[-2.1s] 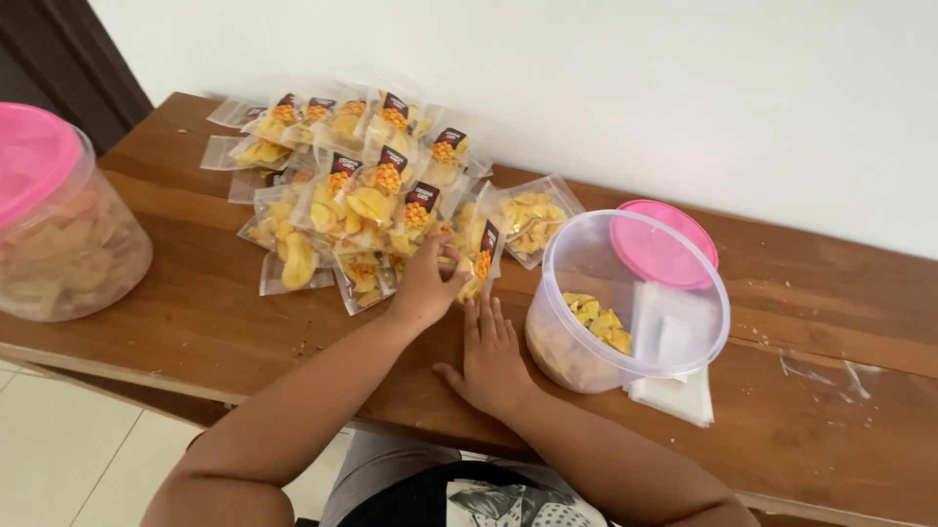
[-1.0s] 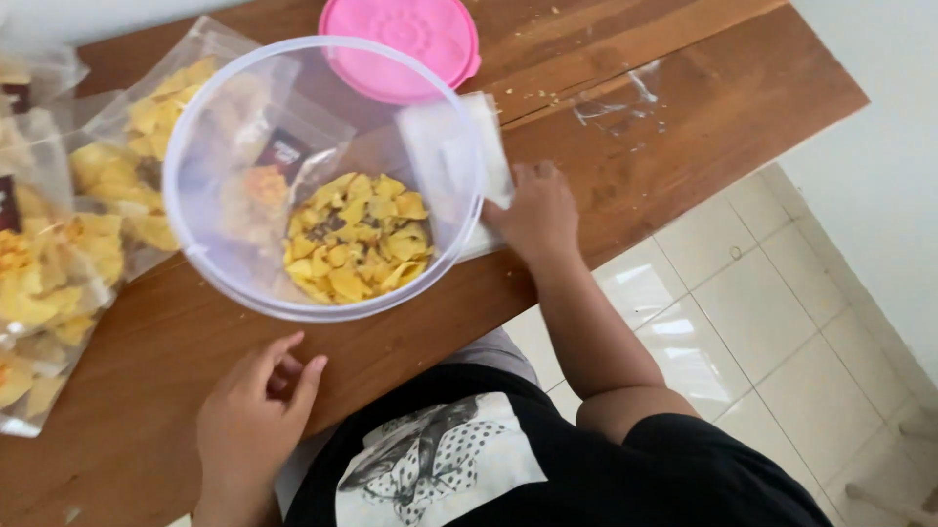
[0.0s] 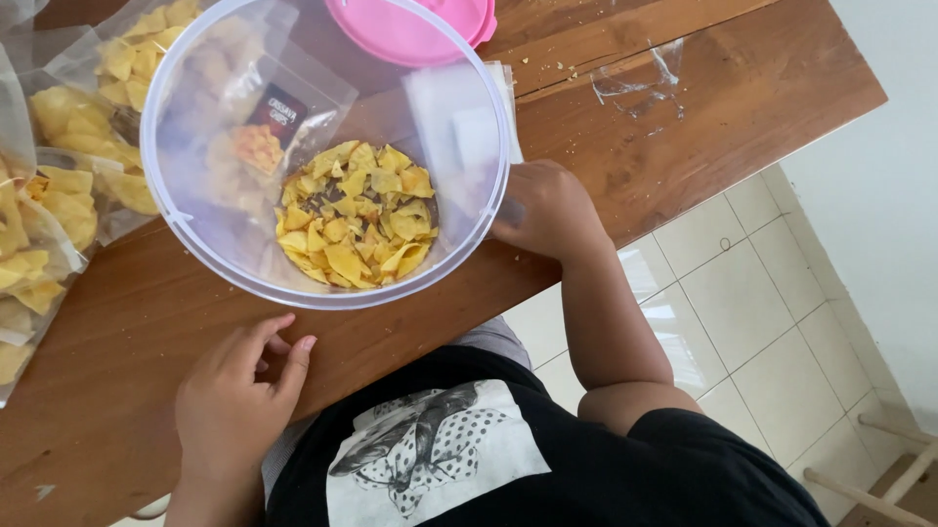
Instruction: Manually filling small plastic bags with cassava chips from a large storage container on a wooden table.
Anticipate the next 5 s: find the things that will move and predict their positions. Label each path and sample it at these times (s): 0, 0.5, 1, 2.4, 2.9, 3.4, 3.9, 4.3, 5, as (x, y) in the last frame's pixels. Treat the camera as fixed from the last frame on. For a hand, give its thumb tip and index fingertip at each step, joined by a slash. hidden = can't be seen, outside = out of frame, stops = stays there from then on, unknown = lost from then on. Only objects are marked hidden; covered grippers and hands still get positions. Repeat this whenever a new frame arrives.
clear labelled cassava chips zip bag: (491, 198) (497, 203) (505, 206) (242, 311) (249, 332) (233, 333) (299, 297) (220, 387) (173, 471)
left hand: (305, 341)/(291, 324) (303, 343)/(291, 325) (304, 347)/(289, 322) (360, 376)/(327, 366) (357, 401)/(337, 388) (341, 384)/(338, 388) (334, 384)/(328, 379) (371, 464)/(301, 395) (328, 410)/(306, 350)
right hand: (472, 204)/(504, 209) (494, 207)/(490, 202) (512, 179)/(519, 170) (324, 395)/(305, 363) (341, 412)/(304, 371) (345, 385)/(330, 359) (327, 391)/(351, 380) (346, 402)/(362, 391) (314, 452)/(344, 426)

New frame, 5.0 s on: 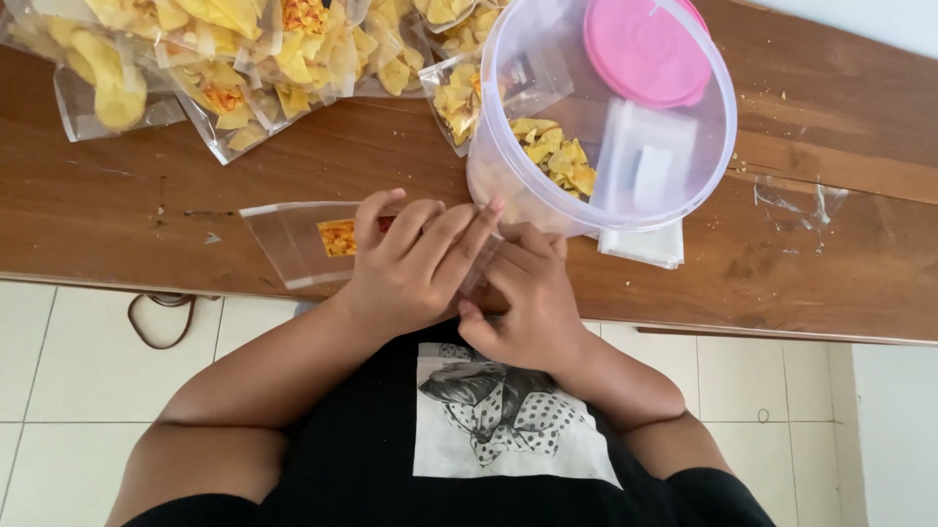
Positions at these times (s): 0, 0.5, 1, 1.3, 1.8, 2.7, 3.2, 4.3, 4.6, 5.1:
clear labelled cassava chips zip bag: (359, 242) (400, 225) (473, 249) (480, 180) (445, 62) (457, 365) (533, 298) (518, 254) (517, 266) (464, 191)
handful of yellow cassava chips: hidden hidden hidden hidden hidden hidden hidden hidden (588, 127) (625, 93)
left hand: (485, 265)/(498, 212) (481, 255)/(496, 210) (490, 255)/(500, 222) (429, 172)/(434, 148) (410, 39)/(411, 18) (471, 431)/(551, 348) (492, 320)/(601, 296) (473, 251)/(579, 215) (474, 268)/(590, 266) (478, 230)/(531, 158)
right hand: (449, 294)/(475, 291) (466, 281)/(461, 271) (525, 307)/(499, 289) (584, 264)/(531, 210) (636, 132)/(566, 121) (496, 421)/(514, 402) (537, 187)/(528, 146) (560, 217)/(508, 191) (590, 170)/(567, 142) (592, 140)/(581, 68)

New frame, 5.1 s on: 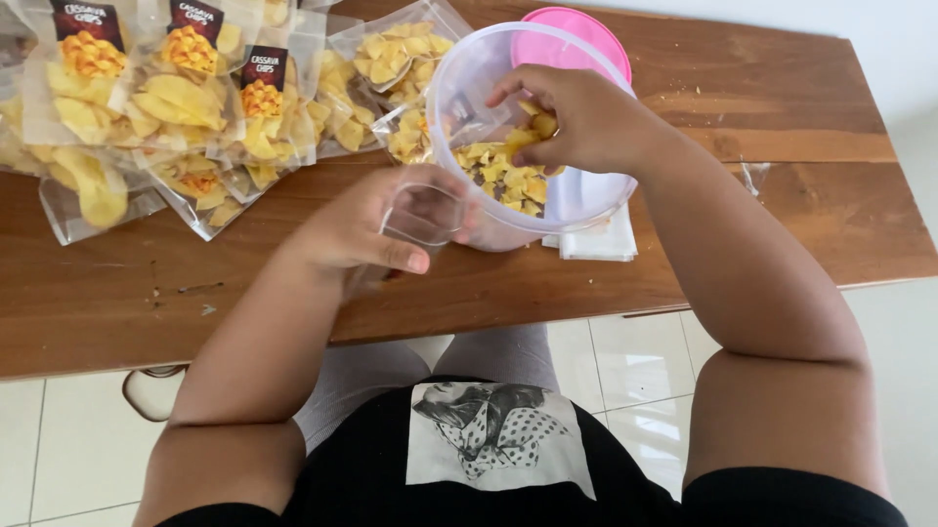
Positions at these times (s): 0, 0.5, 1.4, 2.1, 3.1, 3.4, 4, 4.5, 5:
clear labelled cassava chips zip bag: (410, 234) (440, 276) (436, 284) (442, 275) (446, 268) (440, 257) (443, 258) (437, 269) (437, 272)
handful of yellow cassava chips: (536, 126) (534, 130) (476, 229) (508, 173) hidden hidden hidden hidden hidden
handful of yellow cassava chips: hidden hidden hidden hidden hidden hidden (519, 172) (528, 133) (520, 126)
left hand: (427, 267)/(465, 195) (439, 290)/(506, 247) (443, 290)/(507, 254) (432, 295)/(505, 244) (452, 297)/(517, 250) (441, 273)/(500, 232) (435, 269)/(501, 231) stops
right hand: (517, 168)/(496, 111) (528, 156)/(496, 138) (480, 245)/(463, 238) (489, 186)/(467, 203) (495, 230)/(489, 226) (499, 212)/(496, 218) (518, 190)/(541, 156) (522, 154)/(533, 142) (515, 149)/(505, 119)

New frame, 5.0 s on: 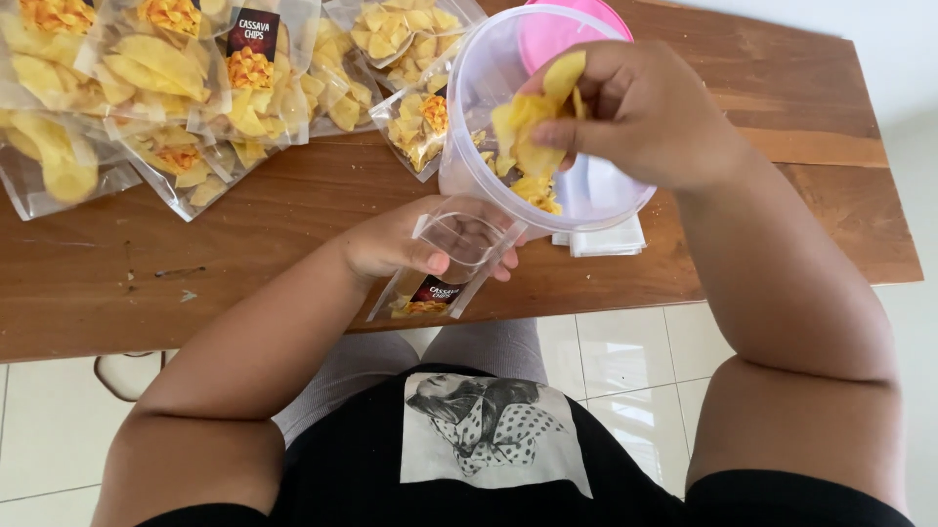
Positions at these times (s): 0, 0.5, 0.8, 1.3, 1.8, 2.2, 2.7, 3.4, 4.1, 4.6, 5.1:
handful of yellow cassava chips: (539, 117) (487, 200) (471, 202) (471, 201) hidden hidden hidden hidden hidden hidden hidden
handful of yellow cassava chips: hidden hidden hidden hidden hidden hidden hidden (515, 174) (537, 191) (540, 135) (508, 136)
left hand: (442, 267)/(508, 229) (430, 245)/(516, 233) (431, 248)/(512, 238) (436, 253)/(517, 235) (429, 251)/(514, 220) (468, 269)/(527, 243) (478, 272)/(530, 250) (459, 252)/(520, 241) (453, 250)/(520, 243) (412, 269)/(506, 231) (437, 261)/(502, 222)
right hand: (533, 141)/(523, 108) (479, 229)/(455, 208) (470, 247)/(454, 220) (478, 238)/(459, 208) (478, 211)/(446, 237) (510, 184)/(515, 135) (493, 216)/(469, 171) (530, 207)/(487, 194) (559, 208)/(512, 203) (527, 161)/(512, 130) (498, 169)/(491, 128)

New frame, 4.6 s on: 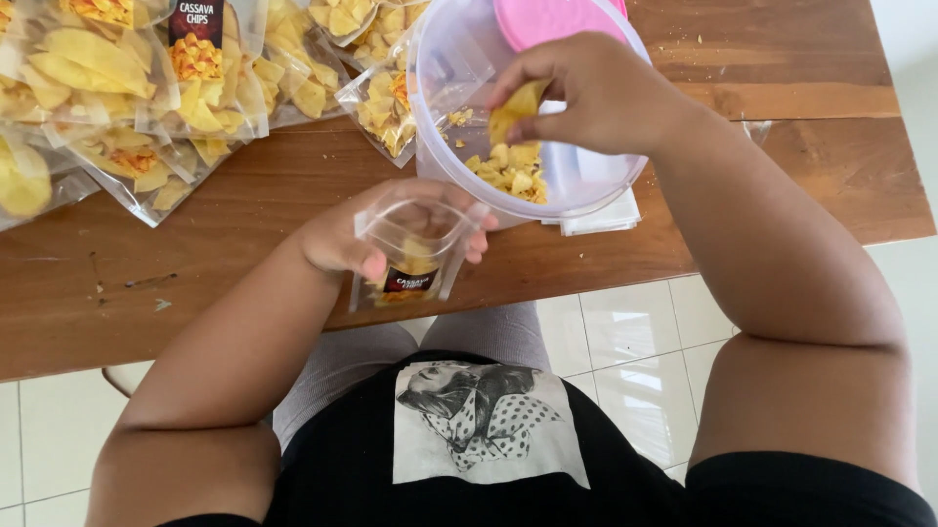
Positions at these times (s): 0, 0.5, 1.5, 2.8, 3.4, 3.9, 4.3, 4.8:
clear labelled cassava chips zip bag: (415, 256) (415, 256) (399, 229) (397, 242) (399, 247) stops
handful of yellow cassava chips: (516, 113) (473, 120) hidden hidden hidden hidden hidden hidden
handful of yellow cassava chips: hidden hidden hidden (517, 105) (486, 102) hidden hidden hidden
left hand: (378, 273)/(482, 223) (408, 261)/(479, 211) (397, 280)/(454, 206) (389, 241)/(456, 201) (383, 247)/(463, 213) (383, 249)/(464, 201) (385, 253)/(472, 214) (391, 246)/(472, 209)
right hand: (503, 143)/(485, 109) (466, 158)/(453, 112) (469, 168)/(453, 132) (519, 113)/(518, 69) (495, 123)/(500, 71) (482, 95)/(482, 97) (479, 182)/(452, 165) (499, 177)/(467, 198)

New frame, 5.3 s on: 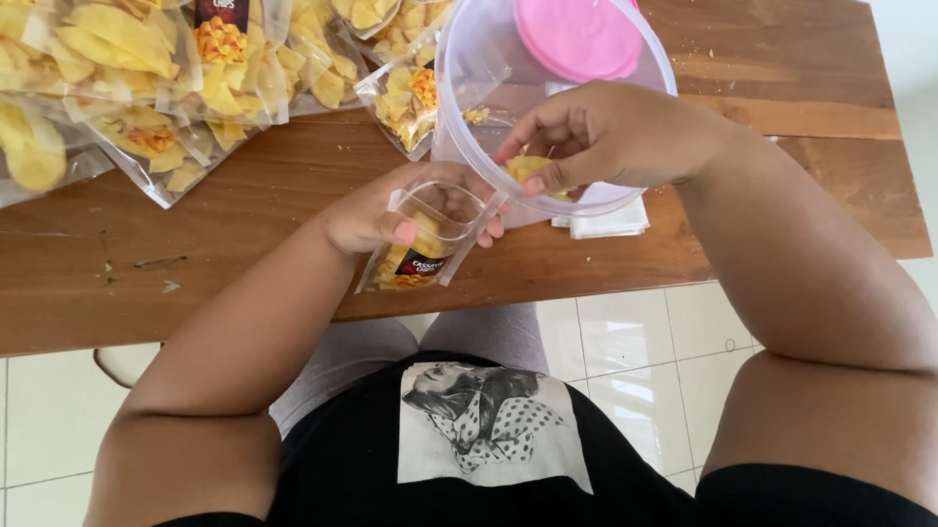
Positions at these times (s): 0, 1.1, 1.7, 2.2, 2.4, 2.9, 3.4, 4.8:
clear labelled cassava chips zip bag: (431, 237) (418, 256) (415, 261) (428, 322) (440, 347) (334, 286) (345, 112) (402, 33)
handful of yellow cassava chips: (531, 171) (436, 202) hidden hidden hidden hidden hidden hidden
left hand: (414, 234)/(492, 205) (402, 246)/(490, 215) (422, 266)/(437, 213) (436, 276)/(442, 277) (440, 288)/(452, 288) (255, 228)/(275, 212) (325, 156)/(294, 126) (385, 245)/(396, 231)
right hand: (526, 192)/(500, 170) (450, 190)/(438, 183) (443, 261)/(451, 255) (442, 271)/(449, 272) (443, 281)/(463, 286) (378, 324)/(413, 248) (393, 152)/(395, 152) (502, 288)/(491, 289)

